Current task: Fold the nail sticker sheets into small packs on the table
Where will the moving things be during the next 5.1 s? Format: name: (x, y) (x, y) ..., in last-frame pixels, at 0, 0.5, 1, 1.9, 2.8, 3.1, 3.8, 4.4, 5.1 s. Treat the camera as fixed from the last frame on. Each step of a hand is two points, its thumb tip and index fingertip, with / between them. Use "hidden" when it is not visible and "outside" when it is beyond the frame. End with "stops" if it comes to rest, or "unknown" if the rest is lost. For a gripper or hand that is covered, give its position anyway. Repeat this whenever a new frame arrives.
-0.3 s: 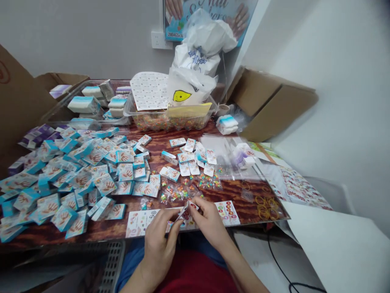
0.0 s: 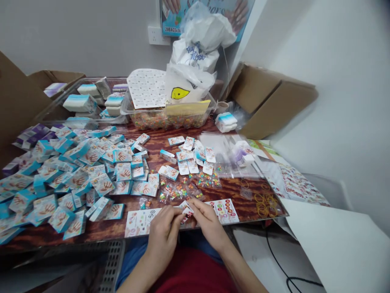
nail sticker strip: (186, 212) (181, 214) (171, 206) (177, 209) hidden hidden hidden hidden hidden
small packet of colorful beads: hidden hidden (181, 193) (181, 213) (157, 205) (163, 201) (180, 191) (177, 207) (179, 199)
small white and blue box: (169, 173) (169, 173) (169, 173) (169, 173) (168, 169) (165, 188) (169, 202) (169, 209) (171, 201)
left hand: (182, 214)/(185, 219) (182, 219)/(184, 217) (172, 208)/(172, 217) (178, 209)/(176, 219) (152, 205)/(160, 205) (165, 190)/(167, 183) (175, 208)/(175, 201) (168, 209)/(171, 217) (170, 203)/(174, 208)
right hand: (188, 203)/(187, 216) (183, 209)/(187, 221) (187, 192)/(183, 191) (183, 209)/(182, 214) (173, 178)/(171, 181) (175, 201)/(166, 195) (181, 189)/(184, 192) (179, 203)/(183, 202) (180, 201)/(185, 203)

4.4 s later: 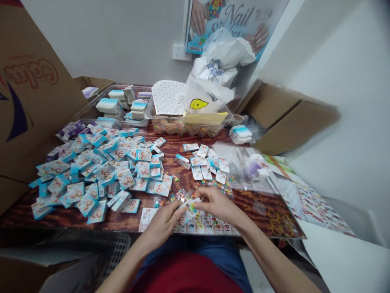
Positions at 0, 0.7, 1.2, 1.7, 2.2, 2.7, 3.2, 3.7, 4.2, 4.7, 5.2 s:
small white and blue box: (185, 208) (186, 202) (186, 206) (189, 205) (189, 202) (191, 200) (188, 197) (192, 206) (192, 201) (187, 204) (185, 204)
left hand: (186, 208)/(186, 217) (187, 203)/(189, 209) (188, 206)/(191, 212) (190, 204)/(192, 209) (189, 202)/(194, 203) (191, 204)/(196, 203) (188, 199)/(185, 185) (194, 206)/(191, 195) (190, 208)/(193, 201) (186, 209)/(191, 197) (182, 210)/(189, 198)
right hand: (194, 204)/(198, 205) (195, 203)/(201, 205) (195, 204)/(198, 210) (193, 203)/(196, 211) (194, 199)/(194, 206) (195, 201)/(197, 208) (193, 192)/(193, 198) (197, 198)/(195, 202) (200, 202)/(203, 207) (194, 202)/(193, 208) (191, 201)/(191, 206)

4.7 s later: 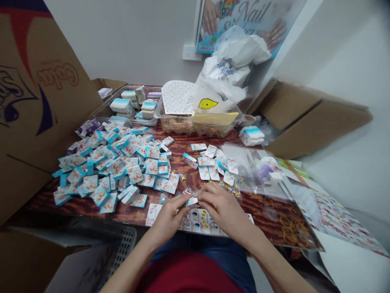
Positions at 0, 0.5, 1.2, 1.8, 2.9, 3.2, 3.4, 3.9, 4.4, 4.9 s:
small white and blue box: (193, 202) (191, 201) (189, 202) (192, 196) (195, 203) (195, 206) (196, 208) (190, 218) (114, 131) hidden
left hand: (191, 207)/(197, 195) (188, 207)/(195, 196) (185, 209)/(193, 197) (189, 203)/(192, 189) (194, 202)/(189, 188) (194, 207)/(192, 187) (194, 208)/(193, 187) (193, 215)/(197, 206) (119, 128)/(118, 121) (183, 225)/(189, 225)
right hand: (200, 200)/(199, 206) (197, 198)/(197, 204) (198, 196)/(194, 201) (196, 194)/(191, 197) (198, 196)/(195, 199) (197, 194)/(200, 197) (197, 196)/(201, 200) (193, 207)/(194, 215) (203, 213)/(200, 216) (210, 223)/(204, 210)

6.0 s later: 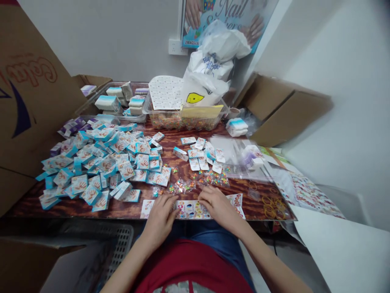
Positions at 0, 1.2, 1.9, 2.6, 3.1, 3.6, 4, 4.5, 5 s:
nail sticker strip: (193, 209) (202, 224) (188, 206) (191, 189) (202, 187) (181, 168) (170, 162) (185, 170) (197, 175)
left hand: (176, 208)/(180, 197) (197, 207)/(198, 222) (191, 204)/(194, 210) (193, 191)/(194, 197) (201, 194)/(204, 194) (169, 192)/(172, 192) (166, 204)/(168, 195) (182, 198)/(185, 188) (177, 157)/(183, 151)
right hand: (201, 198)/(199, 204) (194, 204)/(195, 205) (190, 194)/(190, 202) (194, 189)/(195, 194) (202, 191)/(202, 190) (182, 170)/(186, 171) (172, 161)/(175, 162) (185, 170)/(189, 174) (198, 173)/(201, 179)

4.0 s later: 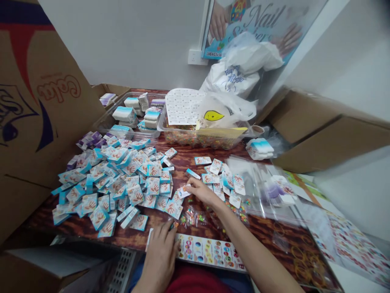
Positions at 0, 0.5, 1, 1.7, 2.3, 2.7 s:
nail sticker strip: (183, 192) (200, 209) (212, 216) (219, 210) (210, 205) (208, 207)
small white and blue box: (194, 175) (194, 175) (194, 175) (196, 188) (199, 205) (198, 205)
left hand: (175, 240)/(178, 228) (194, 237)/(198, 224) (192, 187)/(198, 180) (190, 196)/(193, 186) (195, 209)/(201, 199) (193, 208)/(201, 198)
right hand: (185, 188)/(188, 189) (199, 205)/(204, 208) (215, 211)/(217, 216) (223, 205)/(223, 208) (209, 202)/(213, 207) (210, 204)/(210, 210)

